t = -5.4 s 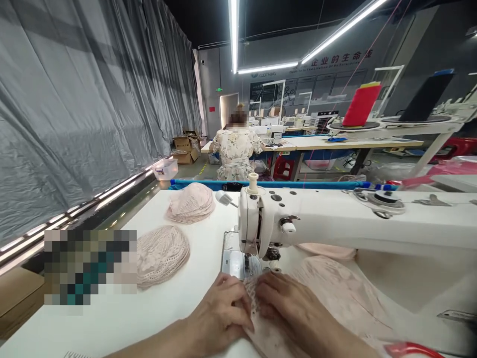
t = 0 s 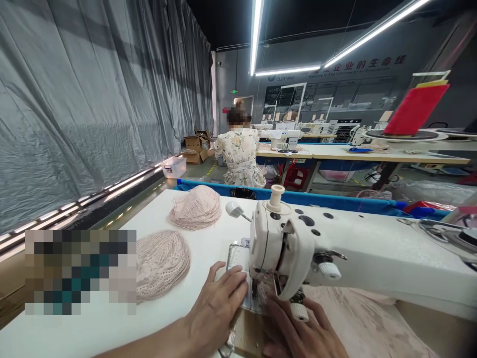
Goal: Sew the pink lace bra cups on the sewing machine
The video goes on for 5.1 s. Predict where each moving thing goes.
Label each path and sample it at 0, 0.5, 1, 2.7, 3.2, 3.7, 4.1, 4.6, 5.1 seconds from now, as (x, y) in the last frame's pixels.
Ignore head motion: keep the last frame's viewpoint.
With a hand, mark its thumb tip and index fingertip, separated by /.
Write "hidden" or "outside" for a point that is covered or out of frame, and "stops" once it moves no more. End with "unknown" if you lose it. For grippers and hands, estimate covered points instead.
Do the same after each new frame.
pink lace bra cup: (252, 303) outside hidden hidden hidden hidden hidden hidden hidden
pink mesh-lined bra cup: (365, 323) (365, 323) (365, 323) (345, 332) outside hidden hidden hidden hidden
left hand: (234, 301)/(253, 286) outside/(252, 351) unknown

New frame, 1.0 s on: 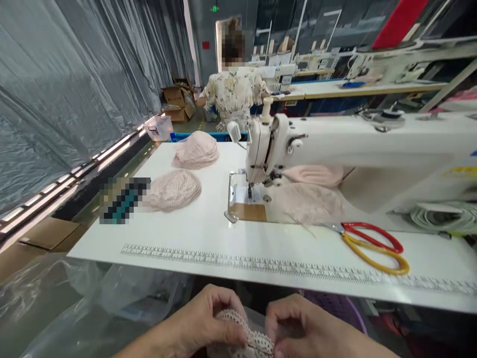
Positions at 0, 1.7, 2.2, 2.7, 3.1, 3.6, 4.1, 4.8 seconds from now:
pink lace bra cup: (244, 338) hidden hidden (250, 330) (236, 356) (237, 347) (240, 350) outside
pink mesh-lined bra cup: (307, 204) (307, 205) (288, 252) (257, 331) outside (243, 355) outside outside
right hand: outside (330, 192)/(332, 189) unknown

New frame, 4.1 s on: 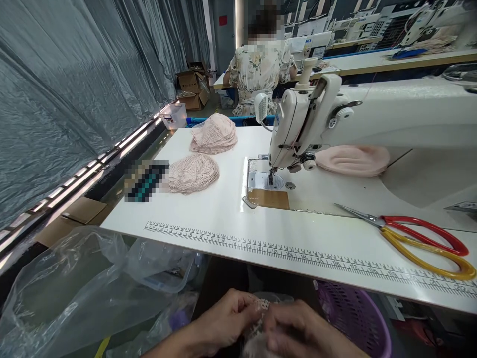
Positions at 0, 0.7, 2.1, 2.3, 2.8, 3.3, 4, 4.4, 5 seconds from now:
pink lace bra cup: (260, 328) (261, 339) (265, 340) (260, 330) (269, 342) (257, 339) (257, 345) (258, 337) (258, 341)
pink mesh-lined bra cup: (261, 338) (262, 343) (266, 343) (262, 331) (272, 342) (258, 338) (259, 342) (260, 335) (260, 339)
left hand: (270, 308)/(262, 330) (246, 340)/(245, 335) (272, 323)/(249, 338) (265, 329)/(253, 347) (267, 342)/outside (260, 346)/(253, 347) (254, 352)/(253, 346) (254, 350)/(239, 347) (249, 344)/(233, 344)
right hand: (266, 337)/(273, 353) (261, 316)/(268, 327) (262, 312)/(269, 320) (278, 340)/(281, 333) outside/(256, 309) (275, 351)/(272, 350) outside (272, 350)/(282, 353) (274, 345)/(281, 350)

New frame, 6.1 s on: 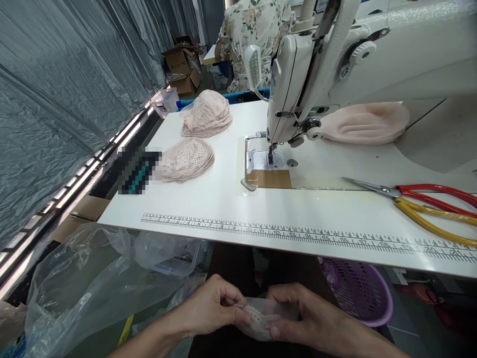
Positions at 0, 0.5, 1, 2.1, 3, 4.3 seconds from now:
pink lace bra cup: (260, 319) (260, 320) (261, 323) (265, 327) (259, 332) (261, 341)
pink mesh-lined bra cup: (262, 317) (262, 318) (262, 318) (267, 324) (261, 328) (262, 337)
left hand: (256, 323)/(242, 330) (261, 329)/(256, 329) (254, 324)/(252, 327) (258, 333)/(254, 334) (255, 354)/(251, 336) outside/(253, 345)
right hand: (268, 331)/(277, 329) (266, 325)/(278, 327) (284, 332)/(278, 335) (277, 341)/(288, 341) (283, 351)/(284, 348) outside/(278, 352)

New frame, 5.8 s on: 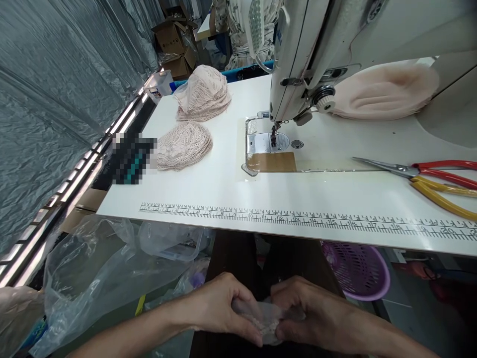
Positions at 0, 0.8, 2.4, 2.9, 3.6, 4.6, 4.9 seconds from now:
pink lace bra cup: (267, 320) (269, 329) (272, 337) (236, 299) (168, 205) (160, 61) (205, 79)
pink mesh-lined bra cup: (268, 318) (269, 324) (272, 332) (238, 296) (171, 203) (160, 61) (205, 79)
left hand: (268, 352)/(263, 333) (261, 346)/(261, 332) (251, 342)/(245, 331) (210, 314)/(211, 312) outside/(136, 195) (172, 7)/(168, 14) (209, 49)/(204, 48)
right hand: (282, 338)/(283, 334) (294, 345)/(284, 338) (321, 309)/(290, 329) (277, 305)/(262, 287) (214, 139)/(215, 156) unknown

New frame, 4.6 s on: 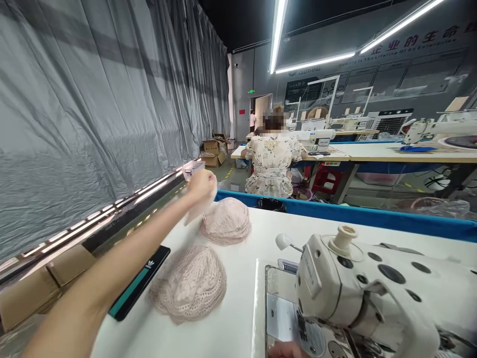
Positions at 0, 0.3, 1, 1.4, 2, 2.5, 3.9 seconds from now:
pink lace bra cup: (201, 199) (231, 210) (227, 222) (226, 223) (223, 219) stops
pink mesh-lined bra cup: (201, 199) (231, 210) (227, 222) (226, 223) (223, 219) stops
left hand: (221, 178)/(218, 177) (239, 194)/(236, 190) (225, 223)/(227, 214) (225, 241)/(221, 207) (201, 301)/(205, 299) (199, 287)/(199, 298) unknown

